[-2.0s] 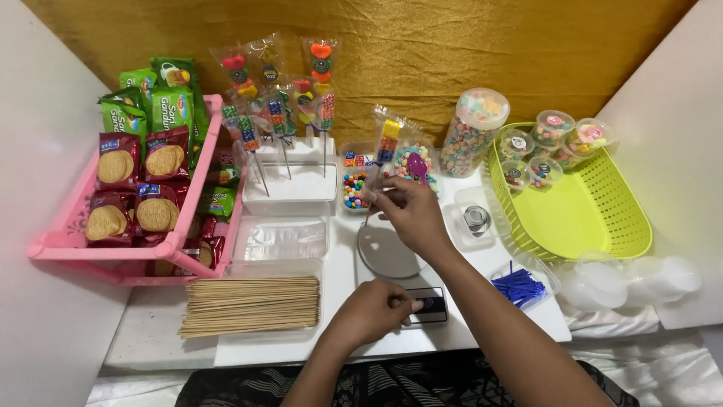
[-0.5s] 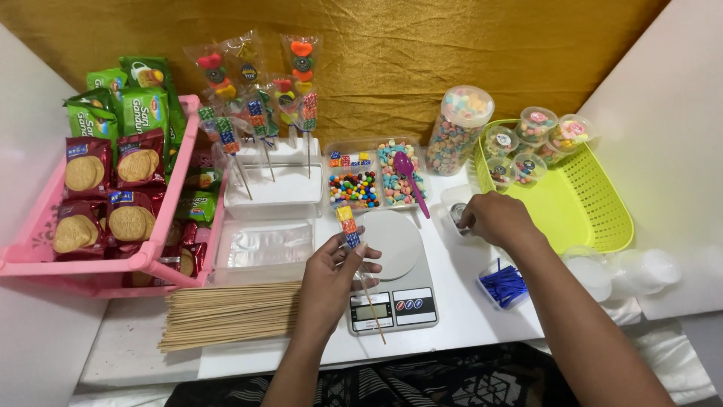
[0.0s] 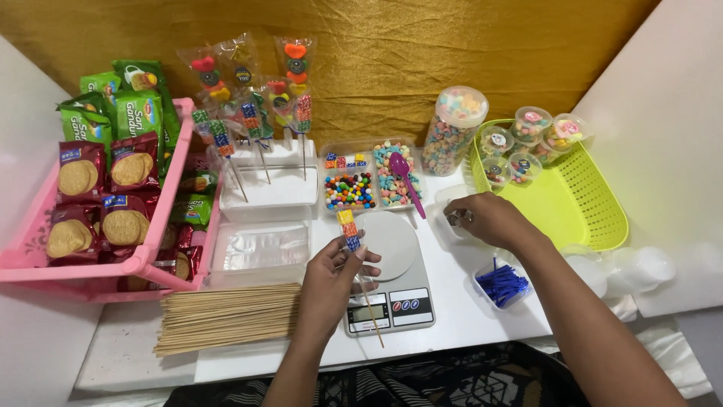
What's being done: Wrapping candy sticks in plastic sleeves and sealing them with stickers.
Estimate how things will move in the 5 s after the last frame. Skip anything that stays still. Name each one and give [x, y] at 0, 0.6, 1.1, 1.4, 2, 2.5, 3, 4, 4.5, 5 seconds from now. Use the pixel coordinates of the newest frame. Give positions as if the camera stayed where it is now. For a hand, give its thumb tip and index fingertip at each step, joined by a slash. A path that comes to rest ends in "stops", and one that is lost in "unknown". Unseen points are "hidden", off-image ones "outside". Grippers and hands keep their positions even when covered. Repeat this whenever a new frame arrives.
wrapped yellow-orange-blue block candy skewer: [352, 242] [368, 249] [370, 248] [387, 236] [418, 201] [421, 196] [425, 196] [428, 196] [425, 193] [407, 209]
left hand: [363, 249]/[363, 236] [379, 256]/[378, 243] [378, 253]/[369, 249] [392, 244]/[392, 238] [430, 212]/[415, 203] [437, 203]/[417, 196] [448, 206]/[427, 197] [448, 205]/[430, 200] [442, 197]/[426, 196] [402, 205]/[416, 215]
right hand: [464, 224]/[449, 211] [463, 222]/[450, 210] [463, 218]/[450, 208] [465, 216]/[452, 206] [464, 218]/[452, 205] [463, 211]/[451, 195] [459, 214]/[452, 198] [464, 221]/[459, 215] [475, 219]/[472, 212] [465, 215]/[469, 201]

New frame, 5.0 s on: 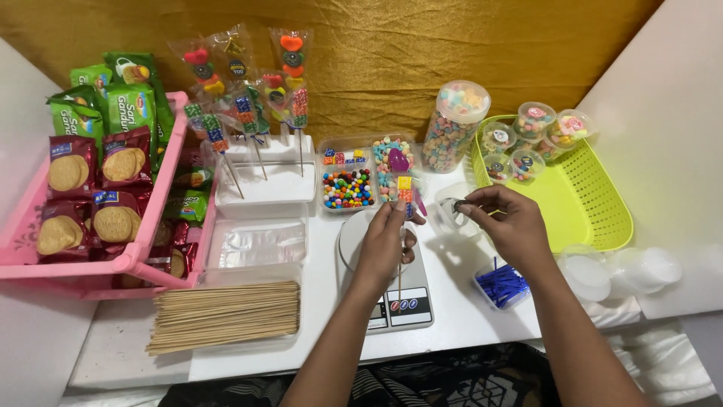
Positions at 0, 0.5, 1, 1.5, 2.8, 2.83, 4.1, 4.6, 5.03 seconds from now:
wrapped yellow-orange-blue block candy skewer: [404, 206] [381, 263] stops
round black sticker: [459, 207] [409, 245] [406, 249] [403, 251] [398, 261] [398, 262] [402, 257] [389, 260] [389, 261]
left hand: [400, 202]/[415, 213] [380, 262]/[380, 238] [381, 266]/[378, 242] [377, 266]/[371, 237] [380, 271]/[373, 242] stops
right hand: [464, 212]/[468, 198] [417, 248]/[409, 238] [410, 254]/[406, 242] [411, 252]/[407, 249] [404, 257]/[401, 258] [404, 256]/[401, 258] [406, 257]/[404, 255] [397, 261]/[394, 250] [397, 261]/[392, 252]

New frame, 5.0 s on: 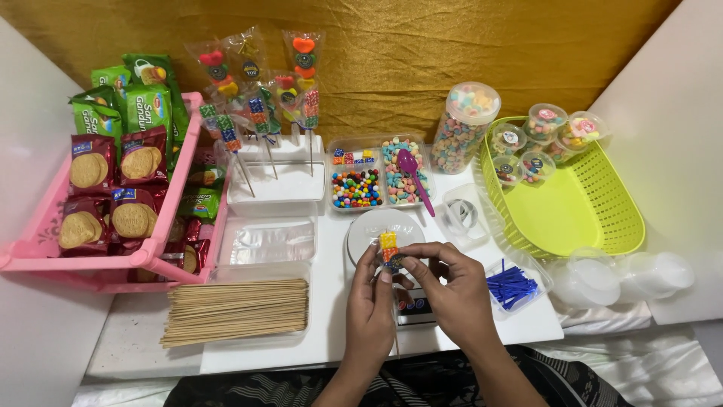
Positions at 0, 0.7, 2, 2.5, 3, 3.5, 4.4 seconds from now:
right hand: [405, 260]/[400, 251] [405, 260]/[399, 252] [400, 262]/[403, 251] [411, 249]/[416, 238] [396, 262]/[399, 253] stops

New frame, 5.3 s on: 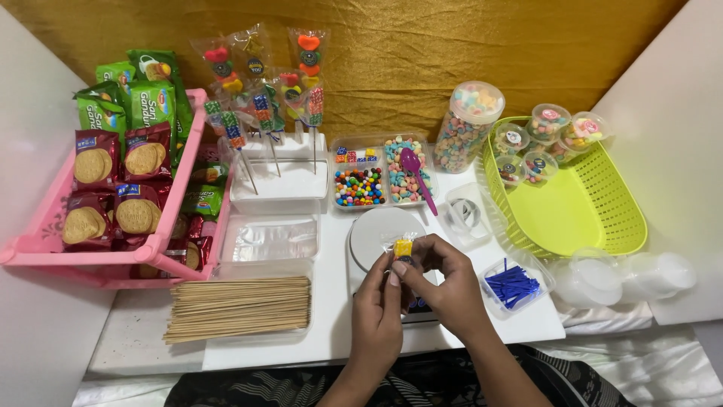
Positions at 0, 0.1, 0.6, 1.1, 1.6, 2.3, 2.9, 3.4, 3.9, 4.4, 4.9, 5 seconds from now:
wrapped yellow-orange-blue block candy skewer: [402, 269] [404, 268] [401, 268] [373, 254] [377, 254] [364, 135] [323, 138] [323, 136] [325, 137] [327, 137] [326, 141] [325, 143]
round black sticker: [404, 261] [407, 260] [401, 261] [372, 244] [377, 245] [370, 126] [324, 129] [325, 127] [328, 129] [331, 130] [328, 134] [327, 135]
left hand: [395, 276]/[395, 250] [397, 279]/[396, 249] [398, 273]/[400, 243] [366, 256]/[360, 227] [369, 258]/[368, 229] [284, 241]/[283, 221] [285, 238]/[289, 222] [287, 240]/[290, 224] [282, 240]/[278, 227] [283, 240]/[280, 228] stops
right hand: [400, 265]/[410, 261] [400, 261]/[408, 259] [408, 253]/[408, 258] [378, 297]/[372, 290] [378, 302]/[371, 298] [344, 170]/[342, 166] [318, 166]/[316, 171] [317, 166]/[316, 168] [320, 167]/[317, 167] [321, 169]/[318, 168] [320, 172]/[322, 176] [320, 173]/[321, 175]

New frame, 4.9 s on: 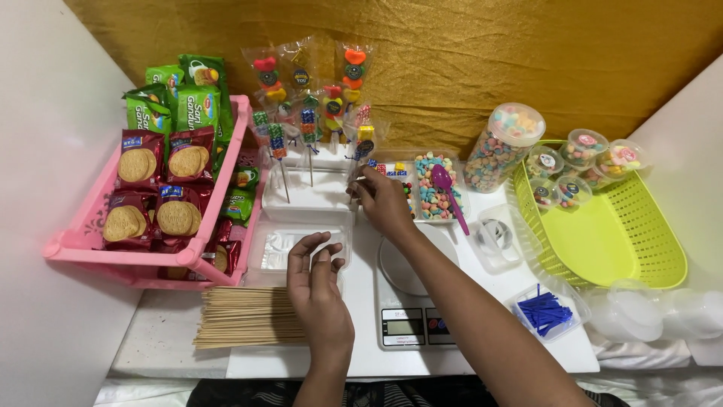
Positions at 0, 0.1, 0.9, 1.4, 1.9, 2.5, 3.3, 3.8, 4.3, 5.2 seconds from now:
wrapped red-orange-green block candy skewer: [363, 116] [363, 116] [363, 116] [363, 116] [363, 116] [358, 110] [461, 196] [435, 249] [448, 264] [428, 261]
left hand: [323, 254]/[322, 241] [325, 253]/[323, 240] [324, 254]/[323, 240] [330, 246]/[334, 232] [335, 217]/[342, 197] [338, 212]/[345, 191] [399, 234]/[394, 196] [418, 267]/[412, 250] [429, 277]/[421, 264] [413, 274]/[408, 269]
right hand: [354, 185]/[356, 189] [354, 186]/[355, 188] [353, 190]/[352, 189] [372, 175]/[370, 170] [357, 180]/[348, 168] [360, 171]/[354, 170] [426, 268]/[417, 254] [458, 286]/[446, 278] [502, 244]/[501, 243] [515, 237]/[515, 234]

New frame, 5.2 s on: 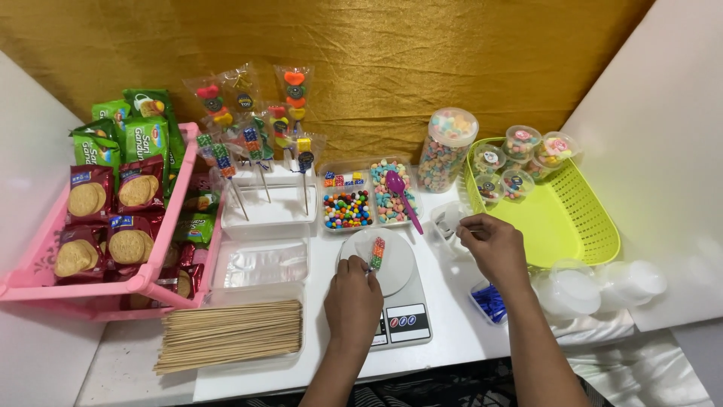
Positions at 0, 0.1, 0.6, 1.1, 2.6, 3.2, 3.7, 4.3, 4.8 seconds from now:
left hand: [370, 276]/[365, 272] [370, 274]/[366, 271] [415, 260]/[410, 251] [451, 239]/[442, 234] [446, 229]/[438, 225] [447, 234]/[449, 229] [456, 236]/[451, 234] stops

